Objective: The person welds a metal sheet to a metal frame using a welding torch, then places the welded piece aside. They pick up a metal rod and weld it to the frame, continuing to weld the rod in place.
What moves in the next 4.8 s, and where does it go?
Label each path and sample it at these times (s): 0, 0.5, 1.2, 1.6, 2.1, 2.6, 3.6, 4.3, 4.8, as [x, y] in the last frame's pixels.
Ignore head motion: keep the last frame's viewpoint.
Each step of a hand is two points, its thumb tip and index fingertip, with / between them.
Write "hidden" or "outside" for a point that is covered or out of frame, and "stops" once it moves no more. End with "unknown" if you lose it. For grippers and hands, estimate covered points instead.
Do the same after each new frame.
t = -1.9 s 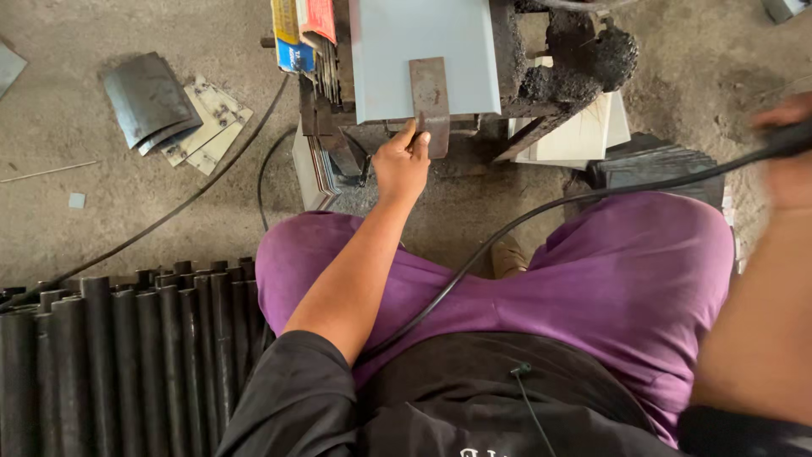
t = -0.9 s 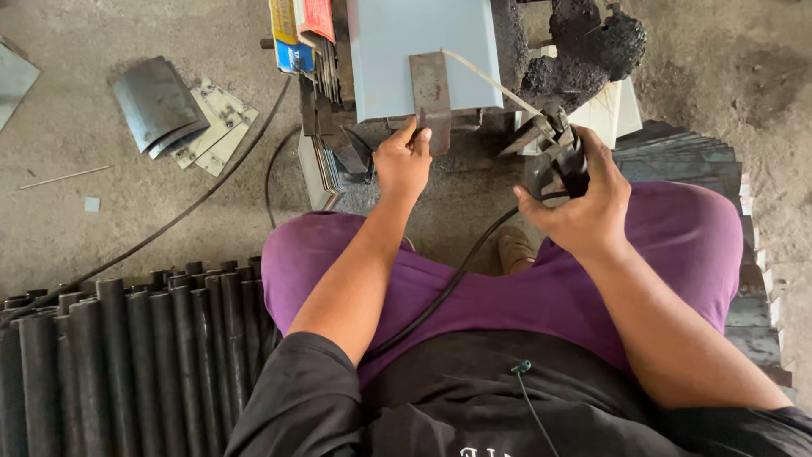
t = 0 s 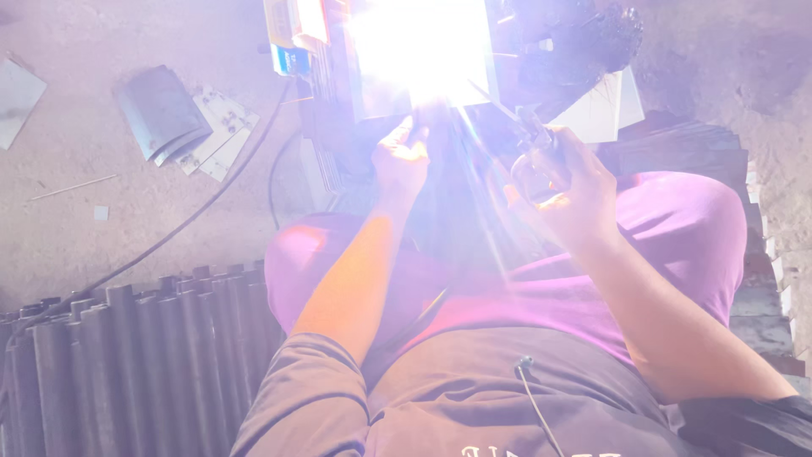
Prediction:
welding electrode holder with rod and cable: [540, 152] [548, 153] [576, 138] [577, 136] [592, 130] [594, 127] [596, 128] [601, 121] [601, 120]
left hand: [422, 138]/[408, 116] [427, 133]/[410, 117] [427, 127]/[412, 111] [428, 125]/[411, 106] [429, 129]/[414, 110] [427, 125]/[416, 113] [432, 124]/[421, 110] [432, 125]/[419, 108] [425, 120]/[418, 103]
right hand: [509, 190]/[537, 139] [518, 184]/[558, 126] [531, 169]/[576, 124] [532, 169]/[576, 121] [546, 162]/[581, 114] [542, 158]/[585, 123] [551, 154]/[585, 121] [563, 146]/[590, 122] [560, 145]/[590, 120]

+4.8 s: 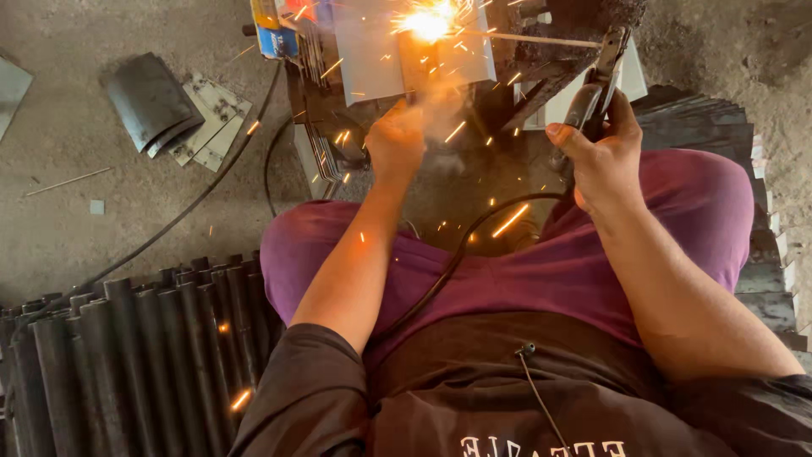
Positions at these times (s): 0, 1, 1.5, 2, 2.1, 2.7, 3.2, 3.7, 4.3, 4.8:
welding electrode holder with rod and cable: [594, 99] [423, 225] [414, 220] [404, 222] [404, 221] [392, 209] [373, 203] [378, 197] [379, 184] [376, 194]
left hand: [413, 105]/[405, 87] [426, 124]/[409, 126] [431, 126]/[423, 132] [443, 125]/[423, 142] [444, 124]/[424, 142] [446, 123]/[428, 131] [445, 120]/[432, 99] [444, 115]/[438, 138] [444, 117]/[431, 124] [447, 119]/[428, 147]
right hand: [553, 126]/[582, 99] [454, 254]/[445, 223] [439, 248]/[428, 211] [431, 249]/[415, 212] [428, 249]/[412, 212] [418, 239]/[400, 210] [398, 236]/[388, 196] [401, 234]/[392, 194] [414, 228]/[401, 183] [405, 231]/[395, 188]

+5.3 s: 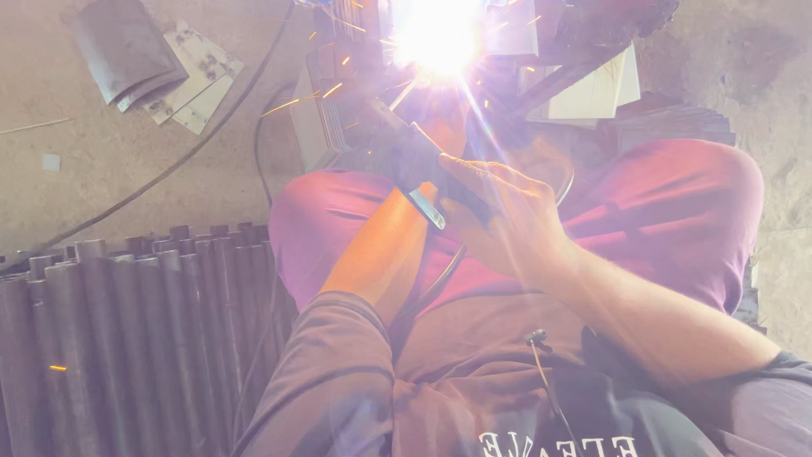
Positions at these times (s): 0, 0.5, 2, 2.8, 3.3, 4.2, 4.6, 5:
welding electrode holder with rod and cable: [422, 159] [421, 149] [427, 139] [653, 108] [637, 111] [636, 110] [636, 105] [633, 103]
left hand: [473, 105]/[454, 117] [471, 105]/[460, 91] [484, 125]/[477, 88] [443, 172]/[450, 116] [462, 166]/[453, 107] [459, 177]/[443, 170] [441, 198]/[428, 189] [443, 199]/[429, 191]
right hand: [453, 212]/[446, 164] [449, 199]/[448, 156] [462, 190]/[457, 142] [604, 153]/[669, 88] [592, 153]/[656, 89] [590, 149]/[644, 85] stops

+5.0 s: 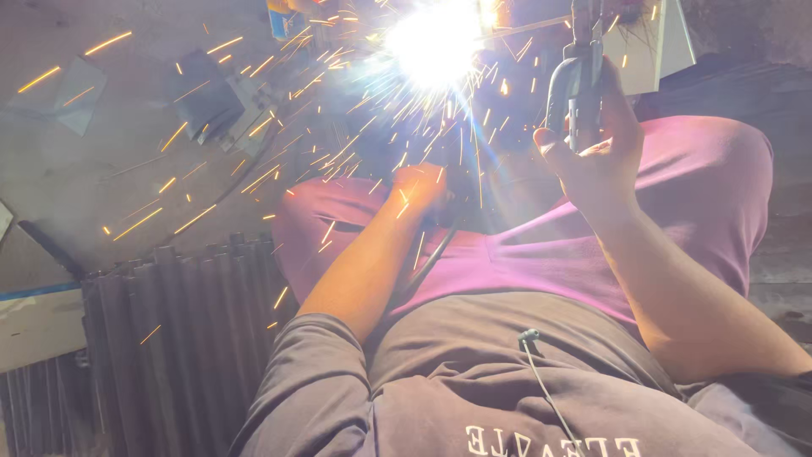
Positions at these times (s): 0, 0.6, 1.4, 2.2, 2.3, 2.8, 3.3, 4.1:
welding electrode holder with rod and cable: [579, 84] [590, 86] [593, 90] [586, 95] [586, 93] [594, 86] [569, 81] [564, 76]
left hand: [447, 199]/[434, 192] [446, 201]/[432, 191] [308, 234]/[278, 205] [309, 237]/[282, 205] [308, 237]/[286, 208] [305, 237]/[283, 207] [310, 236]/[288, 202] [308, 237]/[288, 209]
right hand: [543, 133]/[584, 64] [547, 129]/[608, 57] [568, 132]/[593, 73] [551, 134]/[591, 68] [556, 135]/[587, 73] [558, 127]/[590, 73] [532, 120]/[587, 57] [528, 119]/[573, 54]

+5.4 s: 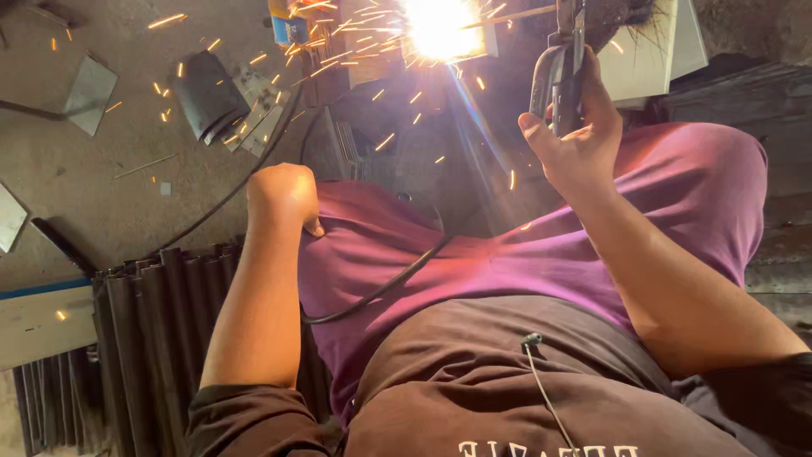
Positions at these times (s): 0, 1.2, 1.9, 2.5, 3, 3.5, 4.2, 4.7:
welding electrode holder with rod and cable: [563, 74] [571, 42] [395, 107] [395, 108] [391, 104] [388, 108] [391, 102] [387, 101]
left hand: [316, 233]/[293, 204] [498, 170]/[460, 116] [511, 171]/[498, 139] [502, 170]/[497, 138] [513, 155]/[517, 127] [505, 163]/[498, 135] [507, 163]/[507, 134] [508, 166]/[507, 146]
right hand: [524, 118]/[576, 54] [553, 102]/[600, 25] [424, 147]/[408, 105] [415, 140]/[399, 98] [415, 141]/[404, 98] [415, 143]/[397, 100] [422, 141]/[411, 101] [417, 140]/[403, 95]

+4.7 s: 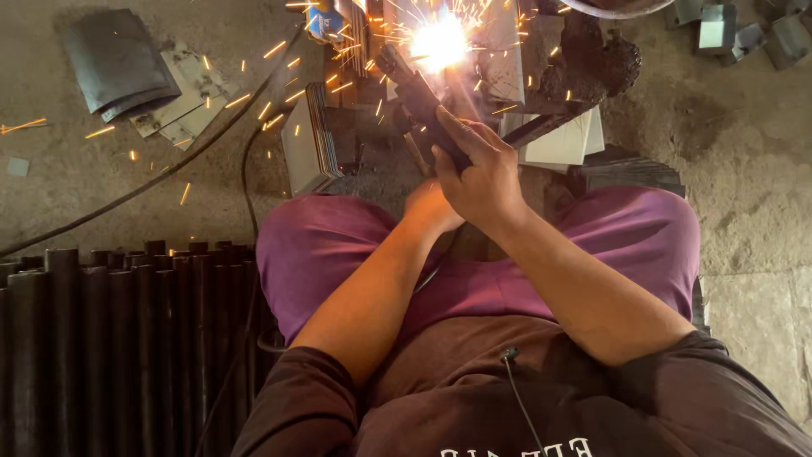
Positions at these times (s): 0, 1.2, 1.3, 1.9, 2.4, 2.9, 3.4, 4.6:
welding electrode holder with rod and cable: [420, 108] [427, 122] [428, 122] [435, 120] [435, 117] [441, 112] [450, 122] [673, 66]
left hand: [485, 192]/[481, 175] [496, 188]/[499, 160] [495, 188]/[495, 163] [477, 193]/[468, 173] [483, 196]/[472, 180] [484, 197]/[471, 185] [482, 195]/[461, 168] [422, 145]/[447, 149]
right hand: [437, 151]/[441, 107] [449, 169]/[447, 131] [449, 168]/[449, 131] [453, 165]/[460, 126] [455, 167]/[453, 150] [460, 163]/[456, 150] [463, 165]/[472, 125] [660, 86]/[674, 47]

